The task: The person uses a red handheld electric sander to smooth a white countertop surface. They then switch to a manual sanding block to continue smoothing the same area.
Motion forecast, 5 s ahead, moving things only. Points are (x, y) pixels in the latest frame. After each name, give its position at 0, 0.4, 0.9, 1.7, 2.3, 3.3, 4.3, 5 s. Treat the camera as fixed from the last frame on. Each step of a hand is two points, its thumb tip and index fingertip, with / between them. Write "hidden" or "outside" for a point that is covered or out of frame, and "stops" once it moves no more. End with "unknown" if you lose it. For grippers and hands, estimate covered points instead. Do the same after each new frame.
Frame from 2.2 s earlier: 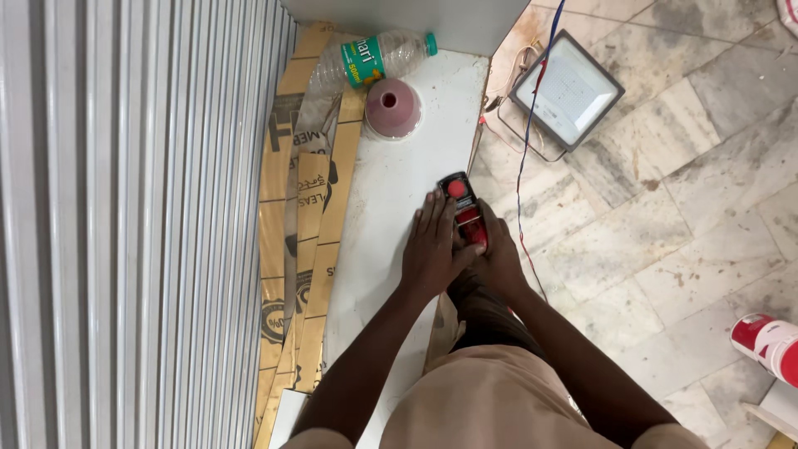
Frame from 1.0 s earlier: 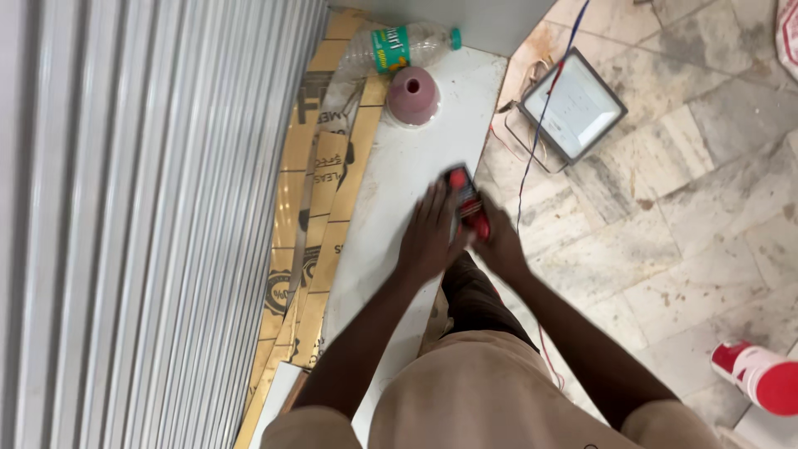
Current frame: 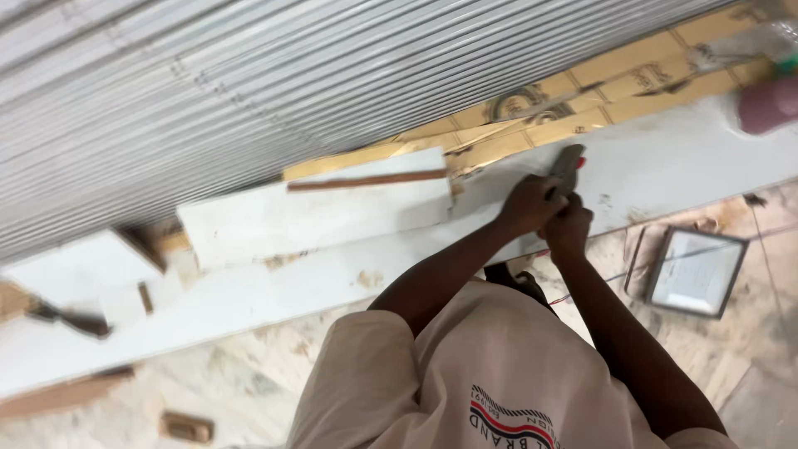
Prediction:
red and black hand plane: (562, 181) (542, 214) (551, 195) stops
wide chisel with wooden handle: (65, 318) (65, 318) (65, 318) (65, 318) (74, 295) (435, 448) (725, 312) (780, 268)
left hand: (562, 205)/(557, 192) (495, 270)/(494, 248) (415, 270)/(474, 272) (179, 275)/(155, 271) (146, 277)/(140, 286) (414, 409)/(412, 387) (686, 273)/(705, 247) (719, 256)/(745, 233)
right hand: (544, 207)/(552, 200) (525, 229)/(563, 219) (417, 350)/(417, 316) (187, 294)/(191, 291) (204, 318)/(215, 308) (433, 412)/(453, 394) (658, 309)/(670, 307) (700, 291)/(706, 282)

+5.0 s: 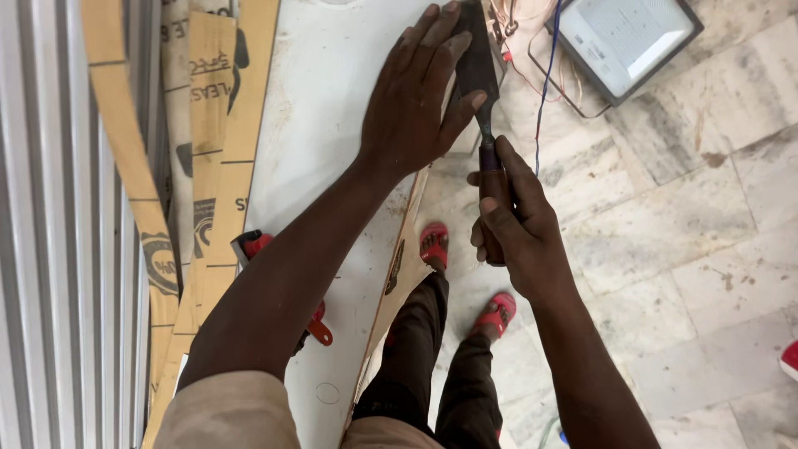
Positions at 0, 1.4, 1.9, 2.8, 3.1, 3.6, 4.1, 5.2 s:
wide chisel with wooden handle: (486, 131) (494, 103) (501, 93) (506, 114) (513, 102) (516, 94) (516, 67) (524, 44)
left hand: (479, 98)/(462, 41) (490, 105)/(475, 21) (491, 97)/(480, 15) (499, 85)/outside (502, 81)/outside (502, 73)/outside (501, 56)/outside (489, 34)/outside
right hand: (490, 203)/(503, 147) (494, 163)/(506, 120) (495, 162)/(506, 120) (499, 157)/(509, 110) (503, 145)/(513, 105) (506, 137)/(515, 94) (508, 110)/(515, 70) (507, 105)/(516, 61)

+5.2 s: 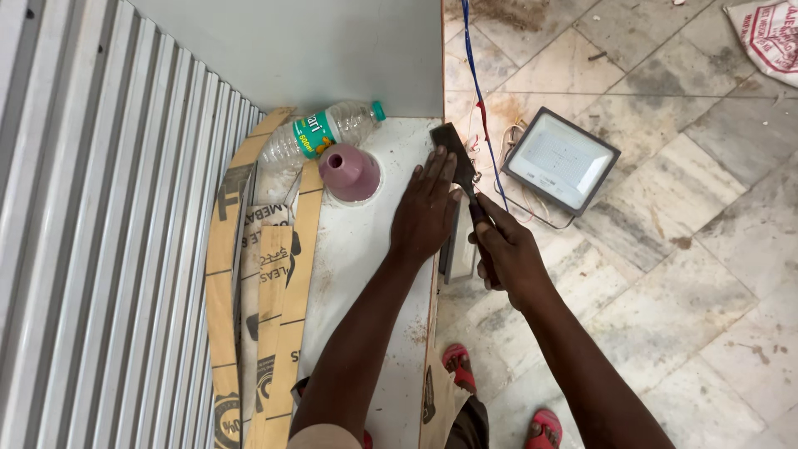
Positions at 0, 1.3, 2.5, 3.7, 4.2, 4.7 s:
wide chisel with wooden handle: (473, 197) (473, 184) (470, 193) (469, 287) stops
left hand: (458, 192)/(451, 156) (461, 185)/(455, 150) (460, 187)/(453, 156) (466, 254)/(449, 214) (467, 259)/(451, 219) (468, 266)/(452, 226)
right hand: (482, 230)/(481, 202) (481, 218)/(478, 186) (475, 223)/(478, 192) (477, 313)/(478, 280) (481, 316)/(480, 283) (481, 320)/(482, 288)

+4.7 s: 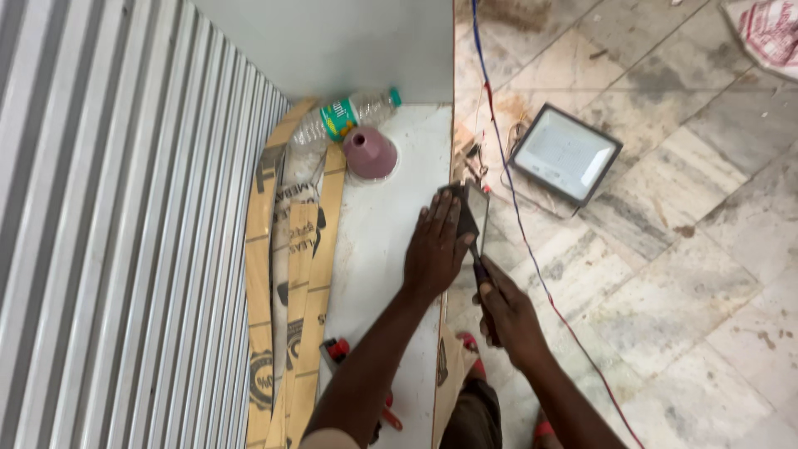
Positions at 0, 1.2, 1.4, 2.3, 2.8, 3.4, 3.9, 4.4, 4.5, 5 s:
wide chisel with wooden handle: (475, 257) (473, 269) (471, 268) (472, 276) (471, 252) (474, 249) (473, 250) (476, 266) (474, 255) (470, 266)

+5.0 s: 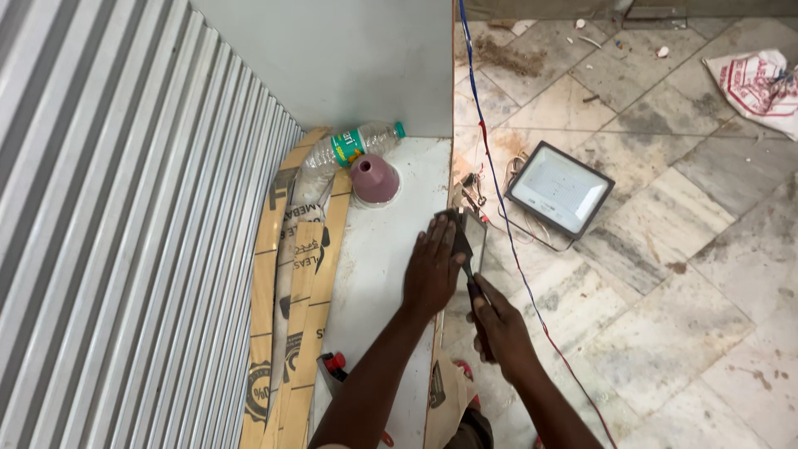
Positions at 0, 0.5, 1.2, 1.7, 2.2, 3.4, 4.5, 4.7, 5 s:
wide chisel with wooden handle: (470, 276) (472, 275) (471, 258) (469, 261) (470, 277) (469, 254) (470, 260) (469, 259) (469, 254)
left hand: (462, 250)/(451, 218) (465, 247)/(452, 214) (464, 244)/(452, 212) (462, 245)/(452, 212) (462, 246)/(452, 213) (466, 237)/(453, 204) (461, 233)/(451, 201) stops
right hand: (479, 294)/(477, 273) (482, 292)/(479, 271) (480, 288)/(480, 265) (477, 288)/(479, 264) (477, 290)/(475, 267) (477, 280)/(478, 257) (476, 277)/(476, 257) stops

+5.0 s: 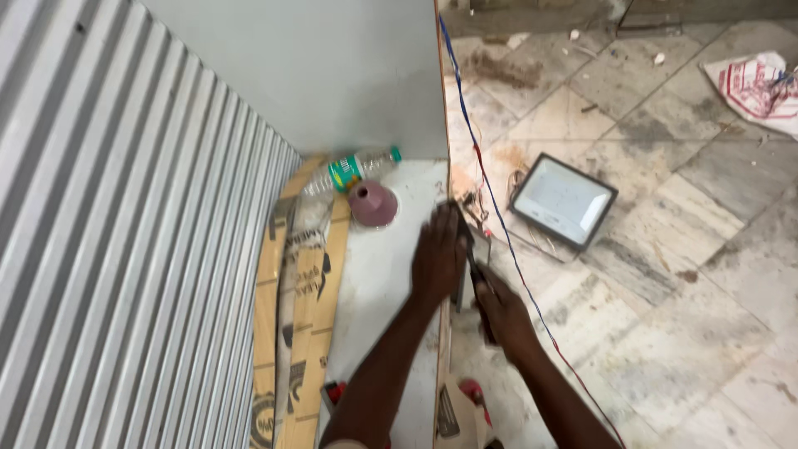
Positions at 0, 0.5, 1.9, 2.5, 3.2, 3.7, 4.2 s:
wide chisel with wooden handle: (471, 264) (474, 256) (466, 242) (472, 246) (468, 235) (475, 249) (471, 235)
left hand: (464, 241)/(455, 212) (463, 239)/(453, 210) (461, 226)/(448, 198) (463, 225)/(451, 198) (464, 218)/(451, 192) (465, 214)/(454, 187) (457, 207)/(444, 184)
right hand: (480, 283)/(479, 261) (481, 281)/(479, 262) (480, 272)/(479, 251) (482, 270)/(479, 251) (479, 261)/(478, 241) (480, 258)/(478, 241) (481, 253)/(478, 235)

